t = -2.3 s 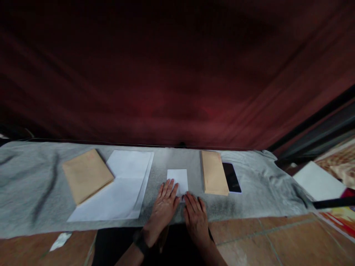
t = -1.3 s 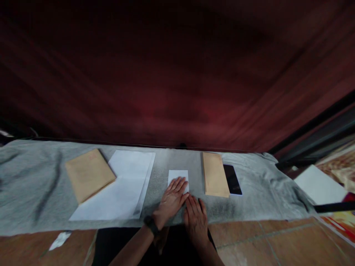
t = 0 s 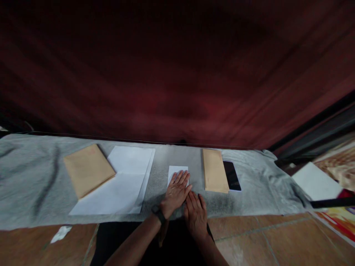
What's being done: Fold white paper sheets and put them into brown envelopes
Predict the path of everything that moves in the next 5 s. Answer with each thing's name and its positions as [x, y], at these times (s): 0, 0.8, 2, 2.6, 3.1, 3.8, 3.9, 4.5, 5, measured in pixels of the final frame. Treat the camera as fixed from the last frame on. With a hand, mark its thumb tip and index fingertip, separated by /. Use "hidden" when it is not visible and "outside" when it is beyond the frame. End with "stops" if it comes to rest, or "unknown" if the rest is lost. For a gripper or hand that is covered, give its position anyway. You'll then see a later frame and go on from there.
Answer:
left hand: [190, 187]/[191, 177] [185, 178]/[186, 167] [182, 192]/[180, 183] [180, 189]/[176, 180] [171, 182]/[169, 168] [187, 178]/[186, 167] [185, 177]/[184, 166] [172, 196]/[172, 184] [173, 192]/[173, 183]
right hand: [188, 207]/[185, 194] [188, 206]/[184, 194] [187, 205]/[187, 191] [191, 199]/[189, 194] [184, 208]/[180, 196] stops

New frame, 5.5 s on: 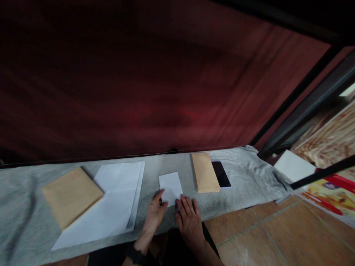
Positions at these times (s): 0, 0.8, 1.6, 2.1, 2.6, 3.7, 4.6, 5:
small folded white paper: [171, 188] [171, 190] [173, 192] [174, 197] [176, 192] [173, 197] stops
left hand: [166, 203]/[166, 191] [164, 206]/[166, 195] [169, 198]/[164, 192] [166, 198]/[163, 186] [164, 200]/[170, 186] [172, 210]/[179, 201] [172, 213]/[177, 199] [174, 214]/[176, 200]
right hand: [179, 213]/[177, 201] [177, 215]/[174, 199] [181, 207]/[177, 205] [184, 206]/[186, 204] [184, 203]/[185, 199] [186, 207]/[184, 209] [180, 208]/[178, 194] [171, 202]/[170, 188]

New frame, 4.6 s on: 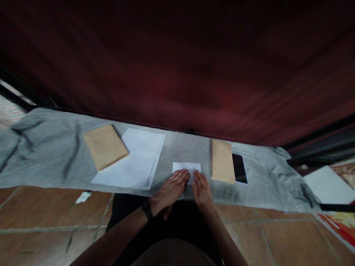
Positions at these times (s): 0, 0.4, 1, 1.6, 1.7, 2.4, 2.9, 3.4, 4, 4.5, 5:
left hand: [184, 186]/[190, 177] [185, 188]/[189, 177] [177, 183]/[178, 169] [181, 180]/[182, 167] [180, 180]/[180, 167] [181, 181]/[181, 167] [183, 178]/[185, 166] [189, 180]/[188, 166] [176, 174]/[177, 164] [174, 169]/[180, 160] [178, 174]/[185, 163]
right hand: [192, 185]/[192, 173] [185, 177]/[186, 165] [184, 180]/[192, 167] [190, 179]/[193, 167] [191, 179]/[195, 167] [188, 184]/[194, 171] [191, 184]/[199, 172] [192, 184]/[199, 171] [192, 183]/[200, 171] [193, 183]/[199, 172] [193, 185]/[194, 173]

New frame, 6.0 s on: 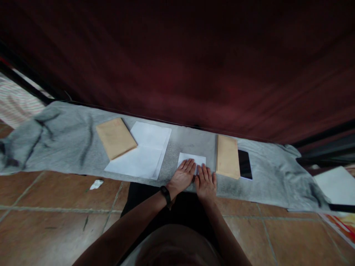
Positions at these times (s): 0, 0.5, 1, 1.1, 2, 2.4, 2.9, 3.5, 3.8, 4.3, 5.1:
left hand: [191, 175]/[196, 165] [192, 175]/[197, 165] [192, 174]/[196, 165] [192, 175]/[196, 166] [193, 174]/[196, 166] [193, 174]/[196, 166] [193, 174]/[196, 166] [194, 174]/[196, 166] [193, 175]/[196, 166] [194, 168]/[196, 159] [183, 166]/[182, 154]
right hand: [197, 178]/[198, 167] [198, 177]/[199, 166] [198, 177]/[199, 167] [198, 177]/[199, 167] [197, 177]/[198, 167] [197, 177]/[198, 167] [197, 177]/[199, 167] [197, 177]/[199, 167] [198, 178]/[198, 167] [199, 175]/[199, 165] [197, 166]/[202, 157]

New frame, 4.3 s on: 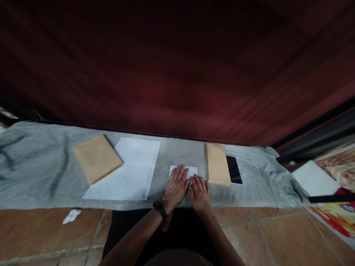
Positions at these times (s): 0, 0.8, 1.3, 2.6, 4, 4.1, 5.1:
left hand: [187, 181]/[188, 170] [175, 180]/[173, 168] [181, 186]/[181, 173] [186, 185]/[186, 172] [183, 186]/[180, 171] [183, 186]/[180, 171] [175, 185]/[173, 172]
right hand: [192, 188]/[191, 177] [189, 178]/[194, 168] [189, 179]/[194, 169] [188, 198]/[188, 185] [190, 186]/[191, 175] [190, 184]/[191, 174] [188, 179]/[190, 168]

